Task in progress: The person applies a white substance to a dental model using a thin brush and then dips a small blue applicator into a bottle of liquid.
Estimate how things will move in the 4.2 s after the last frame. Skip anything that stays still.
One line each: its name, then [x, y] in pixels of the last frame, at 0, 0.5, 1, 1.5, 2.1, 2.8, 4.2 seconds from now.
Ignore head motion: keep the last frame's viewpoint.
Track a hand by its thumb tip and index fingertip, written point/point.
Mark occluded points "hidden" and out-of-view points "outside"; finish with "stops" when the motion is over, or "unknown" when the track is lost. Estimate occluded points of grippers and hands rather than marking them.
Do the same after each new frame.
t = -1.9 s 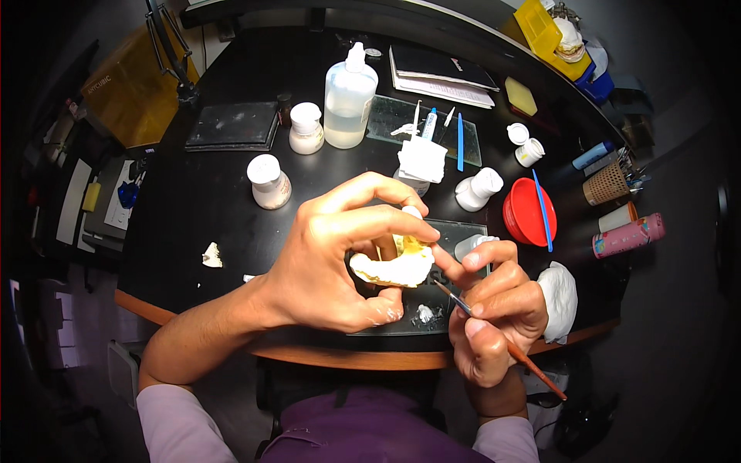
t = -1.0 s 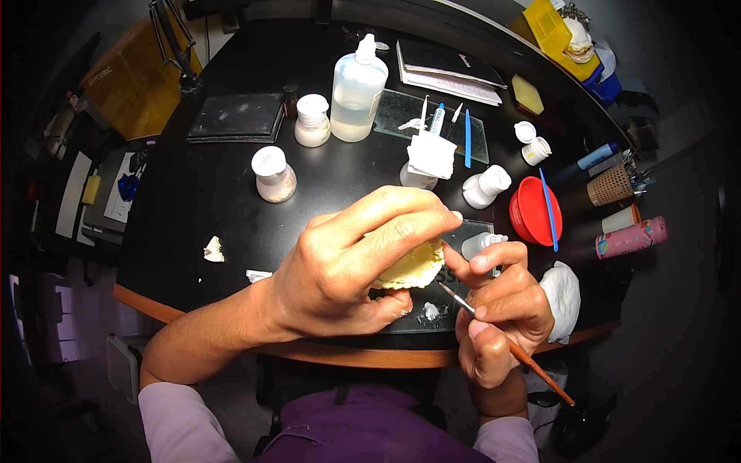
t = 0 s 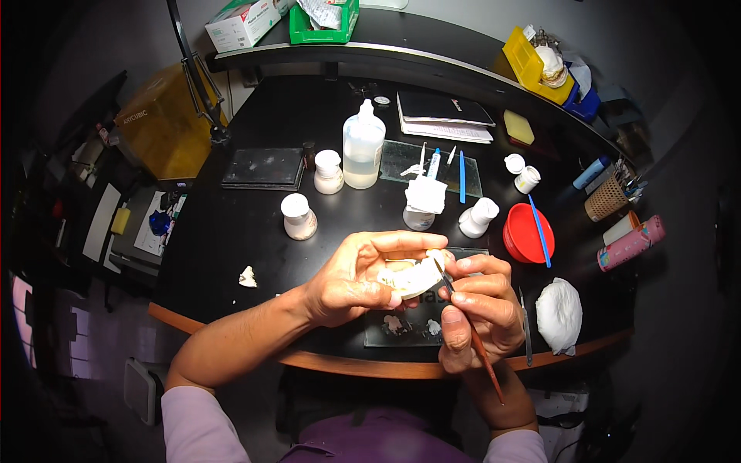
thin brush with reddish-brown handle: [472, 332] [481, 347] [489, 383] [473, 383] [476, 380] [450, 355] [450, 358]
horseshoe-shaped yellow dental model: [413, 277] [414, 284] [407, 261] [410, 274] [411, 288] stops
left hand: [396, 301]/[439, 238] [399, 309]/[438, 243] [401, 285]/[417, 215] [411, 296]/[417, 221] [410, 307]/[425, 240] [410, 311]/[433, 247] [408, 314]/[434, 248]
right hand: [441, 304]/[456, 295] [447, 316]/[462, 305] [464, 358]/[469, 352] [450, 360]/[455, 353] [455, 361]/[462, 354] [424, 329]/[439, 326] [421, 331]/[437, 328]

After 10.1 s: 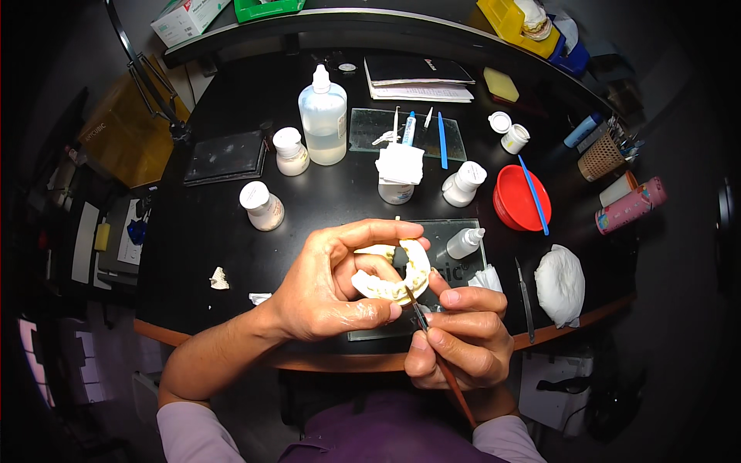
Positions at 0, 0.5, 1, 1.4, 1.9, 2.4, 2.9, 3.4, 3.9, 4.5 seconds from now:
thin brush with reddish-brown handle: [440, 359] [440, 359] [487, 356] [490, 344] [494, 354] [472, 359] [468, 355] [485, 340] [468, 342] [463, 347]
left hand: [392, 311]/[412, 227] [392, 312]/[412, 228] [392, 301]/[402, 215] [385, 290]/[414, 226] [385, 288]/[417, 228] [376, 284]/[410, 220] [377, 283]/[410, 218] [391, 294]/[420, 231] [387, 300]/[427, 239] [385, 303]/[428, 242]
right hand: [410, 328]/[424, 330] [411, 330]/[425, 332] [456, 324]/[471, 311] [462, 322]/[479, 310] [473, 333]/[482, 326] [452, 344]/[460, 345] [447, 338]/[456, 338] [454, 328]/[465, 312] [440, 325]/[445, 315] [434, 325]/[437, 321]

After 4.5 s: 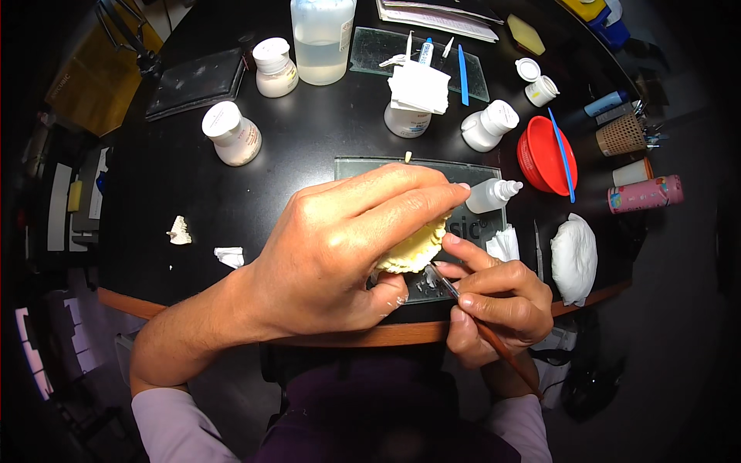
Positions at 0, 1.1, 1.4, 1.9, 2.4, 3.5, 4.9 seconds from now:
thin brush with reddish-brown handle: [484, 330] [482, 331] [481, 331] [482, 332] [479, 336] [480, 336] [508, 325]
right hand: [448, 296]/[457, 295] [445, 297]/[454, 296] [445, 296]/[453, 296] [446, 295]/[455, 297] [444, 299]/[449, 298] [444, 298]/[450, 299] [471, 302]/[483, 290]

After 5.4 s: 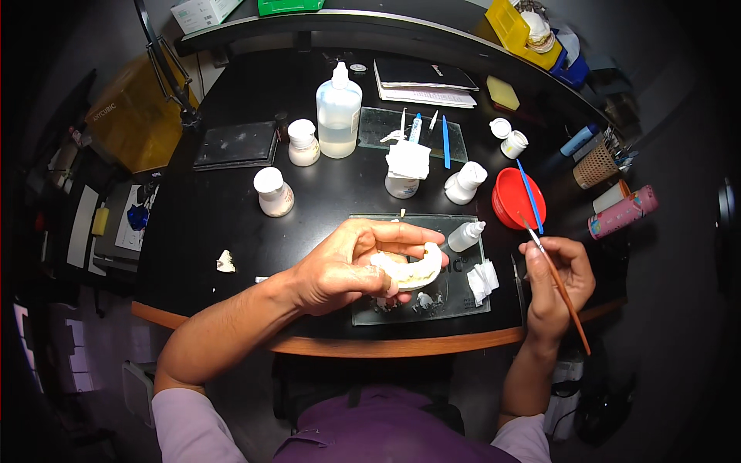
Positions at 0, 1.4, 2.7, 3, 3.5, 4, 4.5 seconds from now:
thin brush with reddish-brown handle: [559, 287] [601, 324] [482, 357] stops
horseshoe-shaped yellow dental model: [410, 271] [409, 259] [397, 234] [381, 210] [388, 218] [392, 222] [399, 240]
left hand: [389, 288]/[438, 237] [391, 282]/[434, 229] [397, 259]/[405, 195] [381, 238]/[383, 161] [393, 244]/[392, 172] [395, 246]/[396, 175] [391, 263]/[415, 203]
right hand: [532, 252]/[542, 242] [582, 306]/[582, 300] [447, 324]/[454, 322] stops

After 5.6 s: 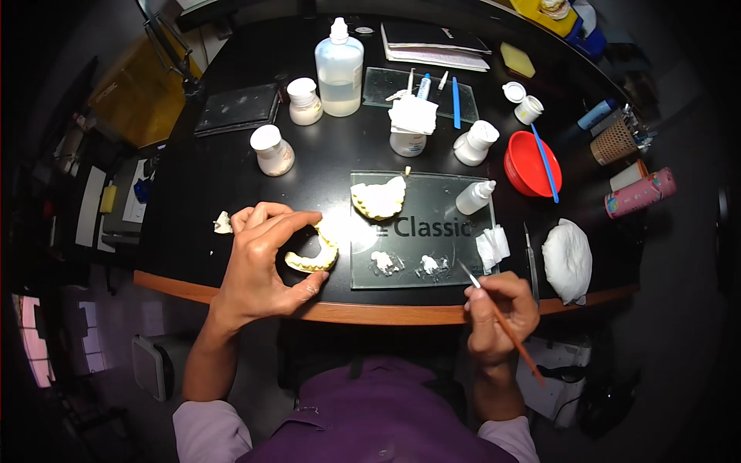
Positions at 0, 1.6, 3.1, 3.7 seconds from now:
thin brush with reddish-brown handle: [504, 324] [534, 182] stops
small white flip-top bottle: [476, 142] [476, 142] [430, 353] [398, 346]
blue plastic applicator: [546, 163] [546, 163] [546, 163] [602, 179]
left hand: [315, 277]/[315, 220] [256, 298]/[232, 235] [437, 380]/[432, 329] [400, 361]/[395, 328]
right hand: [478, 286]/[482, 279] [518, 132]/[501, 108] [554, 149]/[560, 160] [593, 190]/[588, 196]

